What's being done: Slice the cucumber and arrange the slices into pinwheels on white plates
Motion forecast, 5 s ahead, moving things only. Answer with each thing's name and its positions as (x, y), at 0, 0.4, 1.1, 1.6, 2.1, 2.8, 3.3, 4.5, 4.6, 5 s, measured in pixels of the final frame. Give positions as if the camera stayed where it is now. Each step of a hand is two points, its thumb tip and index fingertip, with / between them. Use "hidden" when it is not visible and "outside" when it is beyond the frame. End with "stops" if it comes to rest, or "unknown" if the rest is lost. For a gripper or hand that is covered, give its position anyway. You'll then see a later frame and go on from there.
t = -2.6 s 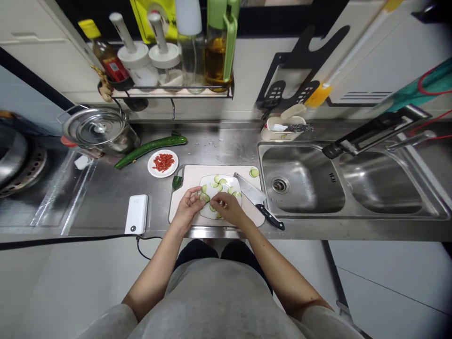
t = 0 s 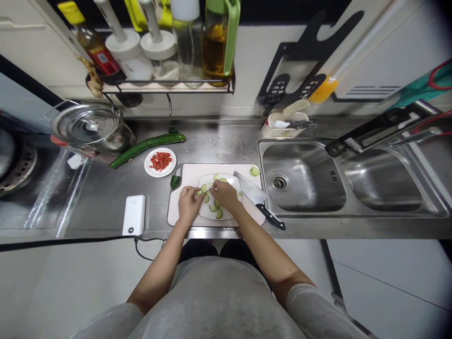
small red garnish piece: hidden hidden hidden hidden hidden (157, 162) (169, 160) (209, 176) (211, 177) (217, 181)
left hand: (202, 194)/(200, 189) (200, 193)/(199, 188) (194, 209)/(193, 205) (182, 205)/(180, 200) (146, 172)/(144, 169) (158, 161)/(159, 160) (172, 159)/(171, 158) (210, 178)/(210, 174) (211, 180)/(212, 177) (216, 180)/(215, 179)
right hand: (213, 188)/(214, 189) (233, 186)/(232, 189) (252, 208)/(249, 207) (251, 209)/(248, 208) (262, 208)/(261, 206) (258, 207)/(257, 206) (241, 195)/(240, 195) (224, 179)/(223, 182) (222, 181)/(222, 184) (220, 180)/(222, 184)

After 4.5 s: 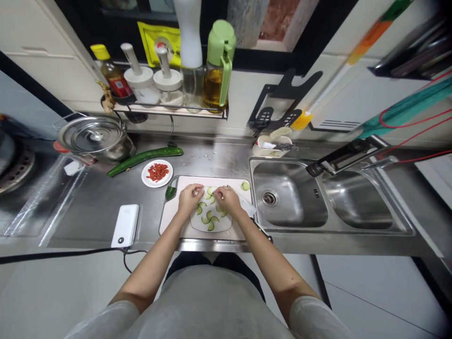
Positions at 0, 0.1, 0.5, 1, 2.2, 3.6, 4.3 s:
small red garnish piece: (203, 188) (204, 190) (210, 193) (211, 193) (211, 195) (211, 195) hidden
small red garnish piece: hidden hidden hidden hidden hidden (189, 179) (221, 200)
left hand: (203, 190)/(204, 186) (204, 192)/(205, 189) (209, 192)/(208, 192) (208, 192)/(207, 191) (154, 173)/(154, 171) (189, 178)/(188, 179) (216, 199)/(213, 198)
right hand: (216, 192)/(215, 194) (215, 193)/(215, 196) (213, 193)/(214, 196) (214, 193)/(215, 194) (244, 193)/(244, 193) (235, 195)/(235, 197) (225, 200)/(225, 202)

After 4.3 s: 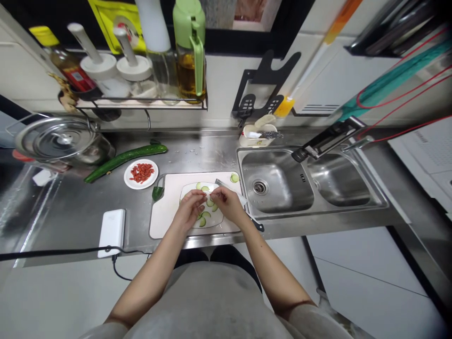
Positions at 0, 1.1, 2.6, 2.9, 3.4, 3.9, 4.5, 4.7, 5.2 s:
left hand: (203, 195)/(201, 194) (211, 200)/(212, 199) (212, 201)/(212, 199) (212, 201)/(212, 199) (211, 201)/(212, 198) (209, 194)/(209, 195) (187, 223)/(194, 219) (186, 224)/(194, 217) (178, 219)/(194, 213)
right hand: (213, 194)/(213, 196) (215, 201)/(215, 203) (218, 200)/(218, 202) (217, 201)/(217, 202) (217, 201)/(217, 202) (224, 196)/(222, 197) (194, 232)/(194, 234) stops

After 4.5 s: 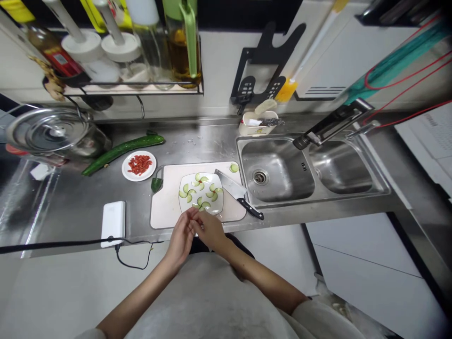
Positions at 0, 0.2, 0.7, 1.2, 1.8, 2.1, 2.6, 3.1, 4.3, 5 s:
small red garnish piece: hidden hidden hidden (195, 215) (198, 208) stops
left hand: (186, 212)/(194, 209) (185, 213)/(194, 206) (177, 208)/(193, 203) (187, 208)/(195, 203) (198, 211)/(197, 204) (198, 208)/(197, 202) (198, 201)/(198, 195) (197, 203)/(199, 201) (179, 193)/(179, 191) (127, 172)/(128, 170)
right hand: (194, 221)/(194, 223) (193, 222)/(193, 224) (194, 221)/(192, 222) (197, 214)/(195, 214) (200, 212)/(200, 212) (203, 209)/(202, 208) (205, 203)/(205, 206) (203, 204)/(203, 207) (224, 190)/(224, 189) (244, 182)/(245, 180)

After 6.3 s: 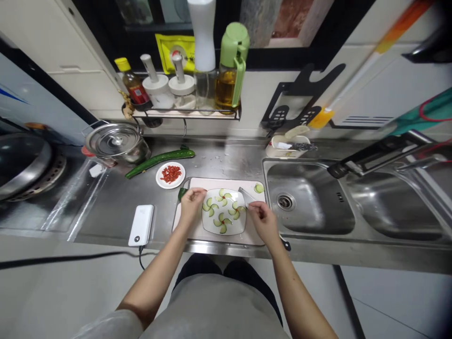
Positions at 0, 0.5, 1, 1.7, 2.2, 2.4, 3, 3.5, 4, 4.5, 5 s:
small red garnish piece: (205, 191) (222, 228) (215, 213) (210, 206) stops
left hand: (204, 191)/(203, 191) (222, 229)/(220, 229) (207, 214)/(207, 211) (206, 204)/(206, 203) (208, 205)/(208, 204) (207, 205)/(208, 203) (208, 205)/(208, 203) (205, 203)/(206, 202) (193, 208)/(192, 206) (199, 228)/(196, 224) (205, 224)/(201, 217)
right hand: (249, 207)/(249, 207) (223, 228)/(224, 231) (218, 214)/(218, 217) (213, 205)/(213, 208) (213, 205)/(213, 208) (213, 204)/(213, 207) (213, 204)/(213, 207) (213, 204)/(213, 207) (261, 191)/(261, 190) (268, 238)/(266, 234) (247, 229)/(247, 222)

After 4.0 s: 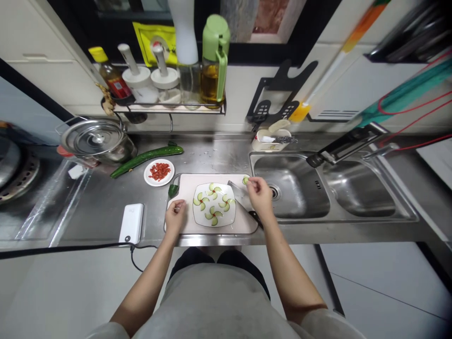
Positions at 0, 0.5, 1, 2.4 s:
small red garnish piece: (227, 202) (227, 202) (227, 202) (232, 210)
small red garnish piece: (213, 216) (213, 216) (214, 215) (216, 226)
left hand: (185, 203)/(183, 201) (191, 222)/(188, 218) (197, 218)/(193, 211) (198, 229)/(193, 219)
right hand: (249, 182)/(248, 181) (256, 225)/(255, 222) (237, 219)/(237, 212) (241, 223)/(244, 220)

